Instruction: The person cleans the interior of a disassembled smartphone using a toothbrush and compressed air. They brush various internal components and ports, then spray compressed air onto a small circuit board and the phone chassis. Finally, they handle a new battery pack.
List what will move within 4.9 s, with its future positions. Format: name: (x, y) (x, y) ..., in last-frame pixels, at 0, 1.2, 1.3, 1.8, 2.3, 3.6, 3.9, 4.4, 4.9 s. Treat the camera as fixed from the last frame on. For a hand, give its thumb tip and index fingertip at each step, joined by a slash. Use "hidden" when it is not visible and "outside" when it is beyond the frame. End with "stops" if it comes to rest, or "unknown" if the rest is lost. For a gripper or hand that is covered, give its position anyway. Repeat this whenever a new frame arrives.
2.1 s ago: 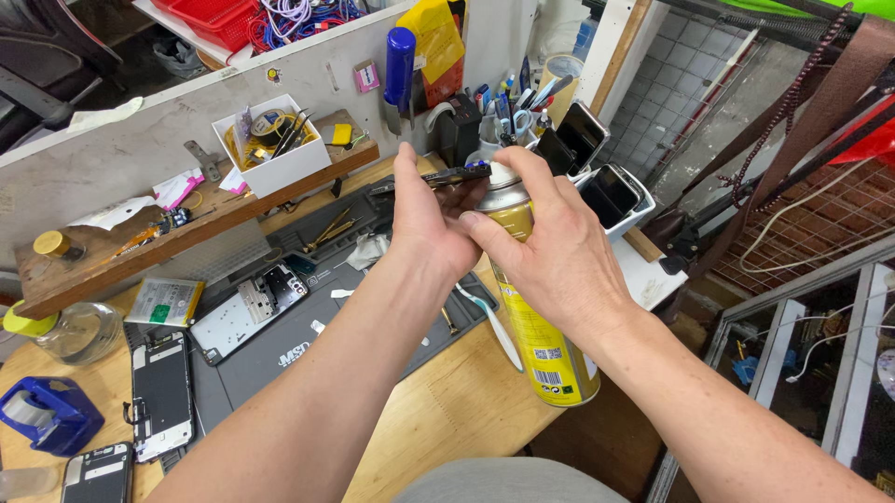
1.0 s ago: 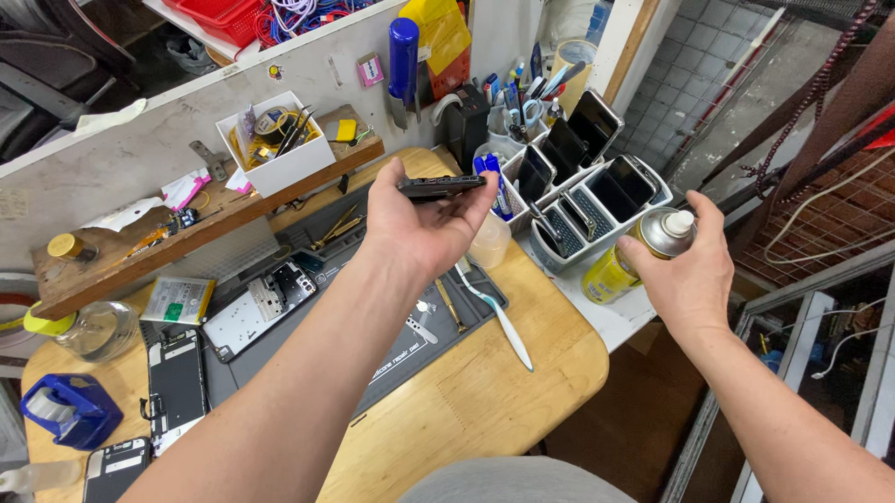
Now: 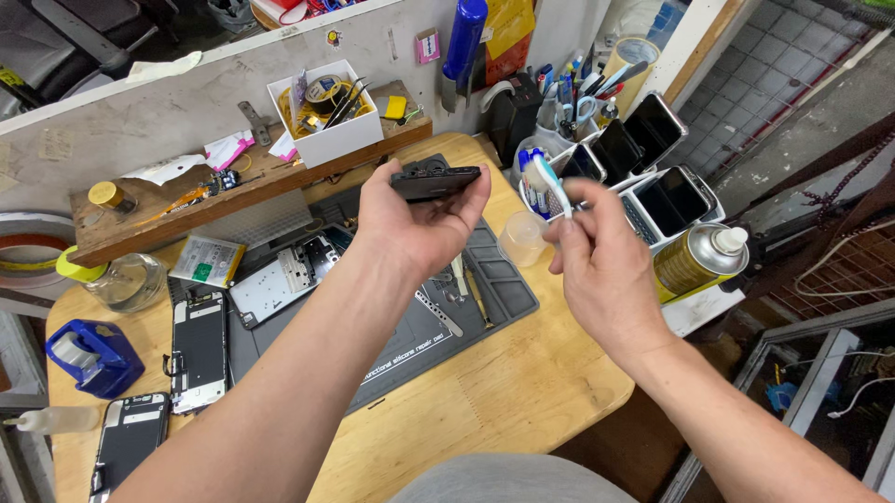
black smartphone chassis: (434, 179) (435, 175) (448, 174) (435, 173) (435, 170) (428, 182) (383, 196) (340, 244) (364, 233)
white and teal toothbrush: (558, 196) (506, 137) (459, 184) (489, 136) (570, 169) (529, 154) (542, 315) (514, 308) (514, 308)
perforated metal tweezers: (439, 313) (439, 313) (439, 313) (439, 313) (439, 313) (439, 313) (439, 313) (416, 299) (450, 214)
left hand: (394, 165)/(445, 161) (388, 160)/(449, 152) (394, 158)/(456, 149) (384, 159)/(449, 147) (390, 156)/(458, 146) (377, 168)/(443, 158) (333, 175)/(401, 181) (293, 226)/(357, 216) (312, 205)/(382, 201)
right hand: (563, 233)/(567, 201) (523, 186)/(494, 129) (505, 201)/(471, 143) (522, 204)/(486, 140) (567, 196)/(562, 142) (552, 195)/(543, 141) (518, 293)/(520, 281) (416, 317)/(422, 298) (439, 217)/(430, 220)

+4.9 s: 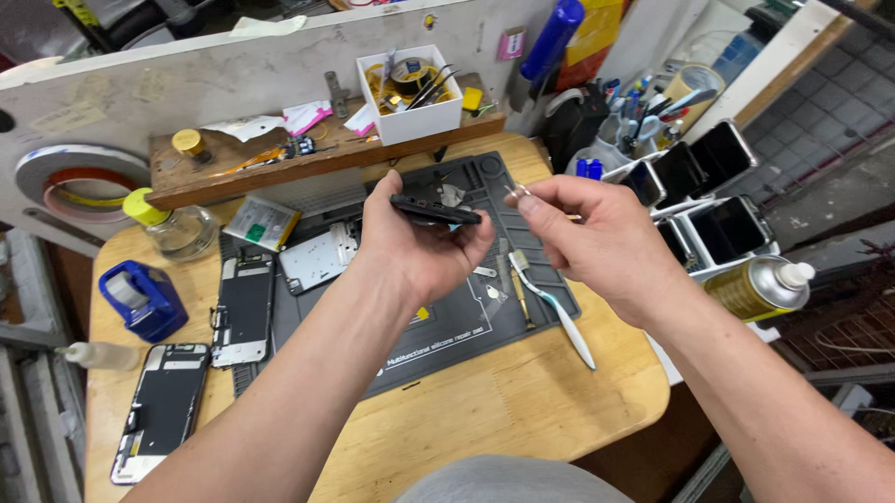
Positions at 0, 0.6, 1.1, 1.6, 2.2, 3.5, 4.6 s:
black smartphone chassis: (435, 211) (489, 210) (491, 211) (504, 219) (509, 211) (514, 211) (520, 216)
perforated metal tweezers: (538, 204) hidden hidden hidden hidden hidden (823, 271)
left hand: (389, 174)/(459, 181) (457, 169)/(519, 178) (457, 163)/(528, 175) (489, 189)/(546, 194) (483, 180)/(536, 190) (493, 170)/(542, 188) (500, 174)/(555, 203)
right hand: (524, 206)/(510, 208) (539, 231)/(523, 219) (533, 236)/(530, 231) (547, 214)/(535, 201) (564, 220)/(543, 218) (570, 224)/(553, 225) (571, 231)/(561, 232)

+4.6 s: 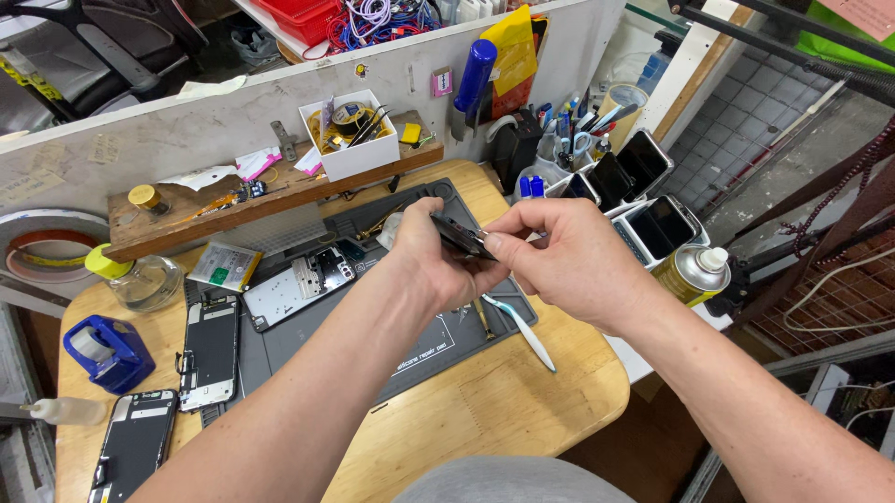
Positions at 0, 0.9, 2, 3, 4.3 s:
perforated metal tweezers: (492, 240) (497, 240) (499, 237) (526, 218) (500, 241)
left hand: (436, 200)/(490, 221) (436, 200)/(494, 222) (442, 213)/(495, 226) (454, 203)/(501, 203) (439, 189)/(487, 199)
right hand: (491, 244)/(486, 246) (495, 246)/(486, 245) (500, 241)/(494, 252) (519, 193)/(507, 207) (497, 237)/(498, 241)

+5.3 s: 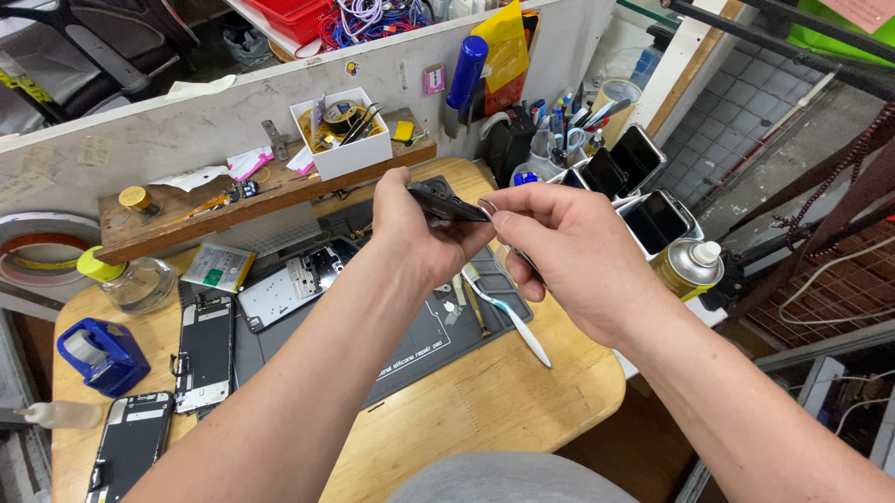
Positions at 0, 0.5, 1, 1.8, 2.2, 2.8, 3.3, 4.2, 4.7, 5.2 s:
black smartphone chassis: (447, 205) (445, 206) (445, 209) (434, 200) (445, 203) (445, 213) (448, 222) (467, 227) (363, 244) (323, 288)
white and teal toothbrush: (510, 314) (510, 314) (510, 314) (510, 314) (510, 314) (510, 314) (510, 314) (510, 314) (510, 314) (448, 297)
perforated metal tweezers: (515, 247) (491, 222) (490, 224) (516, 250) (491, 218) (484, 211) (481, 215) (524, 226) (493, 350) (449, 350)
left hand: (400, 173)/(458, 184) (401, 167)/(460, 177) (403, 165)/(463, 178) (403, 151)/(436, 181) (413, 173)/(468, 176) (432, 197)/(480, 194) (436, 205)/(481, 204) (444, 195)/(490, 200) (325, 217)/(382, 223) (291, 259)/(352, 272)
right hand: (498, 217)/(480, 212) (490, 223)/(475, 216) (490, 227)/(477, 220) (494, 239)/(490, 233) (490, 221)/(480, 196) (484, 214)/(476, 211) (480, 220)/(478, 219) (507, 193)/(500, 202) (467, 315)/(472, 315) (493, 307)/(491, 286)

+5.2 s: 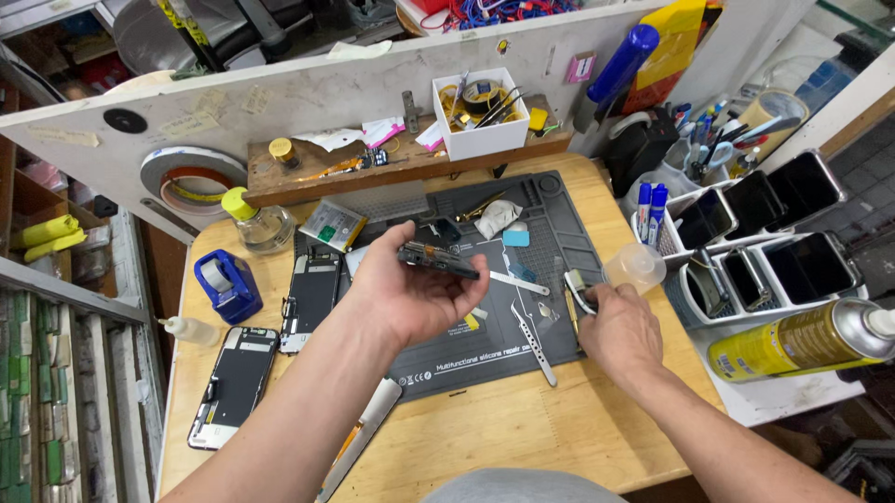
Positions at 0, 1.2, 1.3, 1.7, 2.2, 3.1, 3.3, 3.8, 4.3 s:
black smartphone chassis: (438, 260) (620, 245) (626, 239) (629, 234) (638, 216) (618, 197) (619, 196) (628, 191) (665, 154)
white and teal toothbrush: (587, 305) (846, 278) (889, 277) outside outside outside outside outside outside
left hand: (414, 225)/(468, 250) (604, 209)/(654, 232) (603, 203)/(657, 227) (607, 202)/(653, 232) (612, 177)/(656, 198) (593, 150)/(645, 183) (594, 149)/(648, 181) (606, 134)/(663, 170) (636, 87)/(705, 122)
right hand: (593, 316)/(594, 293) (713, 305)/(710, 266) (727, 297)/(730, 255) (730, 283)/(743, 220) (758, 253)/(758, 185) (768, 248)/(775, 178) (785, 239)/(809, 176) (781, 246)/(816, 180) (817, 243)/(861, 177)

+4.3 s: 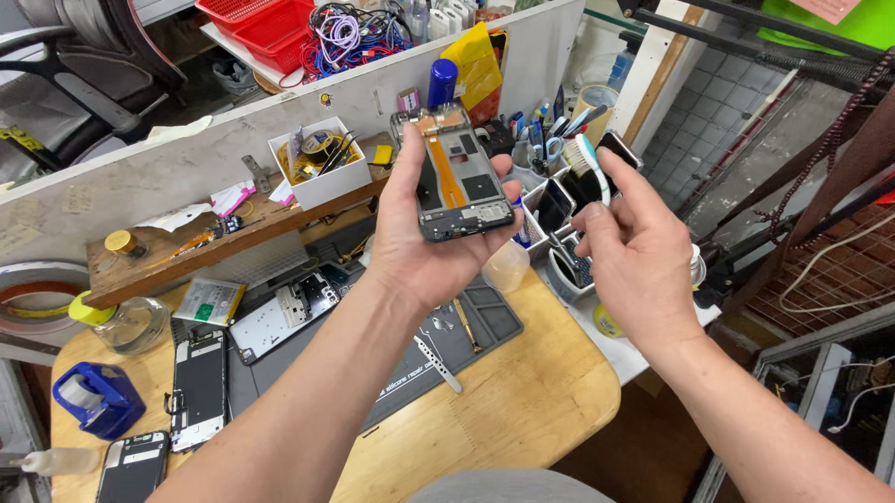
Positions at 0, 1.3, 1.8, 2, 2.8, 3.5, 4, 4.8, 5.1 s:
black smartphone chassis: (450, 173) (500, 209) (506, 206) (496, 213) (473, 212) (434, 183) (427, 205) (515, 225) (484, 247)
white and teal toothbrush: (601, 186) (577, 247) (584, 287) (575, 289) (524, 214) (473, 282) (577, 232) (606, 228) (582, 244)
left hand: (401, 127)/(474, 140) (467, 194)/(496, 218) (452, 301)/(442, 269) (447, 233)/(484, 247) (420, 174)/(499, 183) (368, 160)/(465, 154) (363, 176)/(460, 174) (509, 244)/(486, 222) (438, 195)/(511, 236)
right hand: (588, 213)/(599, 156) (531, 260)/(536, 251) (556, 260)/(552, 258) (546, 263)/(541, 260) (523, 236)/(510, 214) (490, 289)/(466, 254) (563, 250)/(557, 213) (593, 189)/(572, 192) (593, 188)/(551, 201)

